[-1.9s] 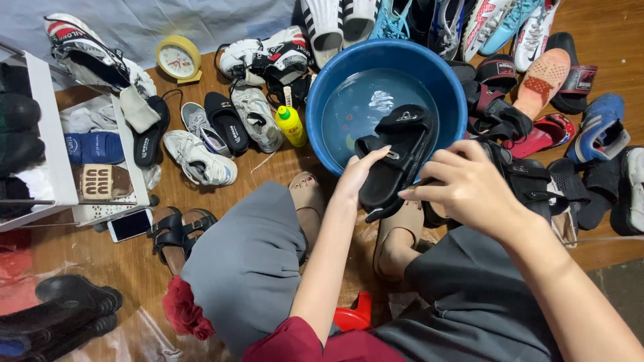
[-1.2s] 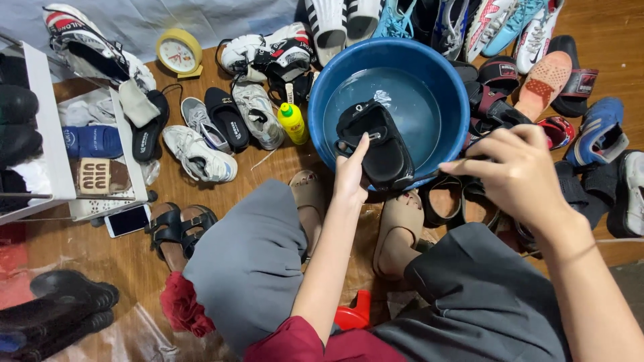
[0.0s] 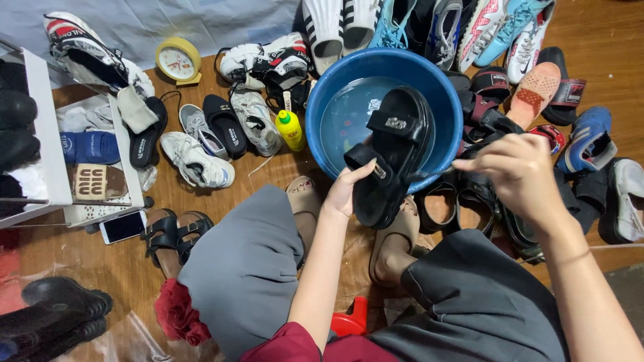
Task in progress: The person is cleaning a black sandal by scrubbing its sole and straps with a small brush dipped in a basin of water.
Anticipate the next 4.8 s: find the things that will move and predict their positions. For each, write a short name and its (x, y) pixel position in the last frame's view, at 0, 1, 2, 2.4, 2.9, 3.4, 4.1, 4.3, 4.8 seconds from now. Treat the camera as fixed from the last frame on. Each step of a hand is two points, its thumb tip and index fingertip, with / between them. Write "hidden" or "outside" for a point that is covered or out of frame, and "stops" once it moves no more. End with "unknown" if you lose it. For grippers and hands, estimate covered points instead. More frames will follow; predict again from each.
black two-strap sandal: (390, 157) (391, 184) (409, 147) (402, 144) (401, 142) (400, 140) (396, 154) (395, 147) (372, 153)
small dark toothbrush: (446, 170) (457, 142) (448, 123) (432, 125) (421, 139) (413, 148) (437, 143) (441, 139) (421, 164)
left hand: (372, 164)/(375, 136) (366, 195)/(377, 163) (394, 182)/(382, 156) (391, 181)/(377, 156) (391, 175)/(377, 155) (390, 177)/(375, 153) (360, 156)/(388, 155) (336, 159)/(405, 157) (351, 164)/(368, 157)
right hand: (483, 166)/(469, 174) (488, 154)/(473, 138) (474, 147)/(462, 128) (466, 147)/(441, 134) (451, 155)/(427, 140) (453, 164)/(420, 149) (469, 163)/(451, 145) (468, 158)/(455, 141) (451, 181)/(434, 165)

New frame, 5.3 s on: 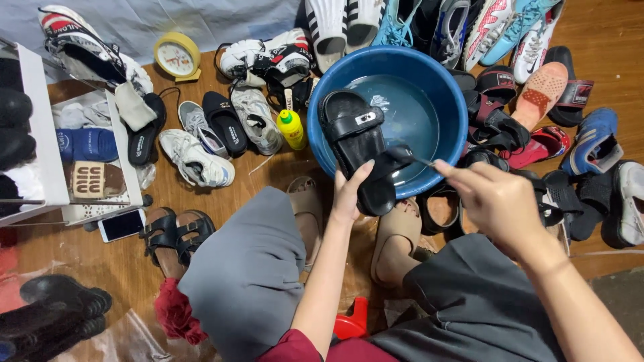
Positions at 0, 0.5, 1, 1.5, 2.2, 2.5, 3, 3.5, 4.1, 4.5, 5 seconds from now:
black two-strap sandal: (359, 151) (348, 152) (350, 150) (353, 157) (361, 158) (374, 160) (380, 161) (387, 163) (391, 165) (387, 164) (373, 157)
small dark toothbrush: (427, 162) (399, 177) (402, 167) (433, 147) (425, 151) (439, 156) (407, 169) (425, 176) (436, 149) (437, 152) (431, 159)
left hand: (367, 166)/(361, 149) (353, 158)/(336, 153) (358, 161)/(337, 155) (345, 156)/(342, 150) (340, 156)/(350, 144) (352, 155)/(383, 149) (342, 146)/(379, 162) (352, 156)/(379, 175) (351, 150)/(378, 173) (351, 141)/(387, 156) (343, 157)/(361, 146)
right hand: (458, 181)/(442, 161) (424, 191)/(407, 183) (429, 181)/(407, 169) (452, 160)/(440, 151) (447, 156)/(444, 158) (455, 167)/(449, 155) (424, 175)/(423, 171) (427, 180)/(431, 179) (451, 154)/(455, 155) (455, 159)/(459, 160) (444, 167)/(446, 165)

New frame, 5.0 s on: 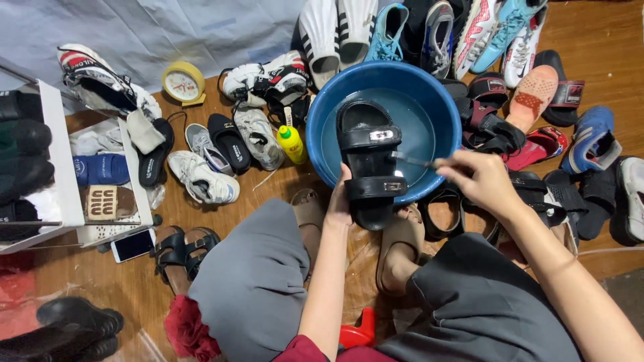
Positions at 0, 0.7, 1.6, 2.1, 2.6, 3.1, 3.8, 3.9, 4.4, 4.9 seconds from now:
black two-strap sandal: (370, 164) (385, 173) (380, 167) (379, 169) (379, 169) (367, 163) (363, 163) (364, 162) (372, 167) (359, 164)
small dark toothbrush: (425, 163) (421, 162) (424, 167) (419, 182) (429, 168) (414, 160) (413, 158) (417, 158) (417, 153) (413, 159)
left hand: (341, 165)/(359, 154) (357, 165)/(370, 161) (358, 152)/(359, 159) (348, 160)/(364, 162) (350, 159)/(366, 160) (340, 156)/(359, 154) (339, 154)/(357, 155) (337, 152)/(357, 154) (343, 152)/(363, 160) (354, 155)/(370, 160)
right hand: (437, 171)/(439, 169) (440, 168)/(446, 169) (435, 171)/(439, 172) (431, 182)/(436, 185) (441, 164)/(452, 173) (435, 164)/(438, 164) (437, 160)/(436, 165) (440, 161)/(440, 165) (433, 157)/(435, 159) (428, 165)/(433, 168)

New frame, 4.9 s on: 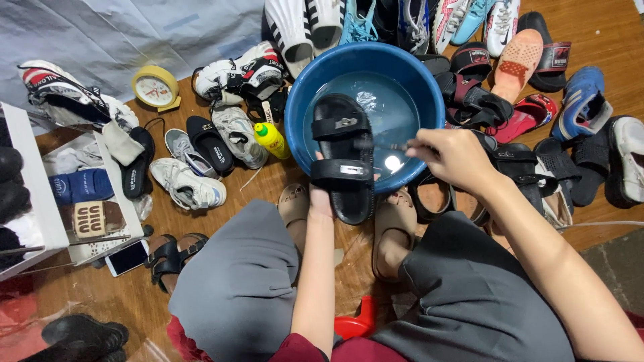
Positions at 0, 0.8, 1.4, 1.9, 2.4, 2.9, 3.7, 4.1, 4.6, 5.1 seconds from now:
black two-strap sandal: (343, 157) (367, 163) (363, 167) (353, 159) (354, 162) (360, 161) (375, 154) (375, 153) (372, 150) (360, 149)
small dark toothbrush: (394, 147) (394, 99) (406, 99) (377, 135) (393, 122) (395, 129) (407, 111) (410, 114) (404, 116) (399, 124)
left hand: (337, 149)/(355, 151) (360, 163)/(379, 165) (298, 143)/(361, 144) (362, 172)/(353, 152) (367, 189)/(359, 171) (371, 200)/(352, 158) (377, 194)/(367, 158) (379, 190)/(372, 159) (378, 183)/(369, 155) (371, 181)/(356, 150)
right hand: (411, 151)/(416, 153) (381, 137)/(392, 112) (379, 135)/(406, 112) (419, 152)/(374, 132) (428, 138)/(396, 115) (428, 143)/(399, 123) (430, 128)/(412, 105) (433, 133)/(417, 109) (425, 134)/(412, 110) (423, 146)/(409, 119)

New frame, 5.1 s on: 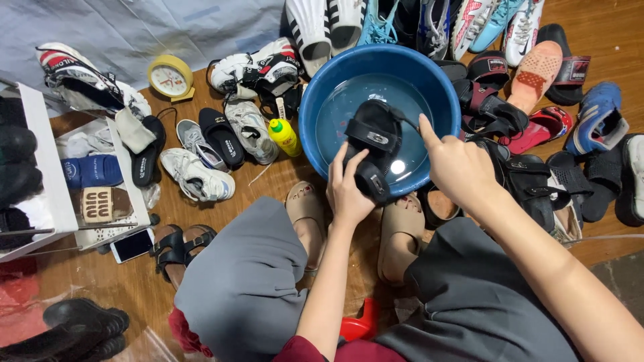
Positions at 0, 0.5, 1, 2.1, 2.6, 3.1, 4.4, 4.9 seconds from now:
black two-strap sandal: (371, 149) (363, 144) (362, 142) (364, 157) (364, 150) (363, 151) (352, 151) (366, 151)
small dark toothbrush: (414, 126) (410, 134) (410, 125) (401, 138) (399, 132) (398, 135) (400, 154) (397, 162)
left hand: (380, 182)/(368, 150) (379, 178)/(361, 150) (379, 177)/(359, 149) (379, 177)/(345, 139) (356, 165)/(344, 150) (354, 158)/(351, 148) (347, 174)/(347, 158) (369, 180)/(347, 143)
right hand: (437, 149)/(424, 122) (438, 158)/(421, 122) (437, 161)/(423, 115) (424, 159)/(413, 132) (417, 159)/(407, 127) (429, 154)/(404, 130) (443, 172)/(410, 144) (431, 170)/(404, 156)

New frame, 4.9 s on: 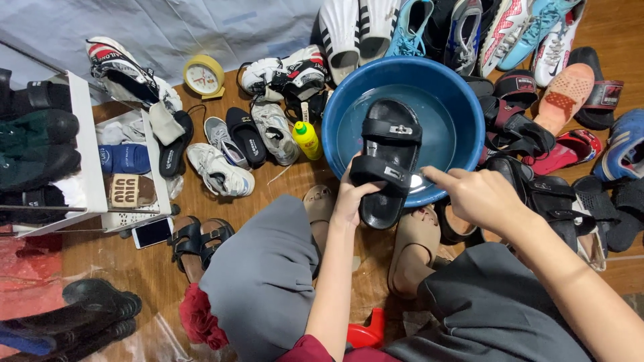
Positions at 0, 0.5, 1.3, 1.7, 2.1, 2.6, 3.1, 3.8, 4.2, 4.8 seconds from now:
black two-strap sandal: (387, 161) (398, 167) (409, 174) (409, 174) (397, 165) (371, 160) (360, 162) (367, 161) (381, 166) (381, 161)
small dark toothbrush: (419, 173) (429, 185) (436, 165) (441, 164) (441, 161) (451, 159) (401, 175) (404, 199) (396, 178) (392, 187)
left hand: (389, 189)/(370, 152) (376, 193)/(375, 151) (390, 205)/(389, 159) (387, 204)/(386, 159) (374, 196)/(375, 152) (362, 186)/(349, 147) (360, 178)/(341, 150) (362, 163)/(350, 154) (357, 159)/(360, 152) (356, 156)/(358, 151)
right hand: (453, 183)/(426, 168) (443, 187)/(440, 188) (449, 174)/(451, 174) (451, 172)/(454, 173) (464, 174)/(472, 176) (466, 169)/(484, 177) (408, 187)/(406, 189) (440, 223)/(415, 198) (423, 204)/(397, 174) (424, 221)/(399, 187)

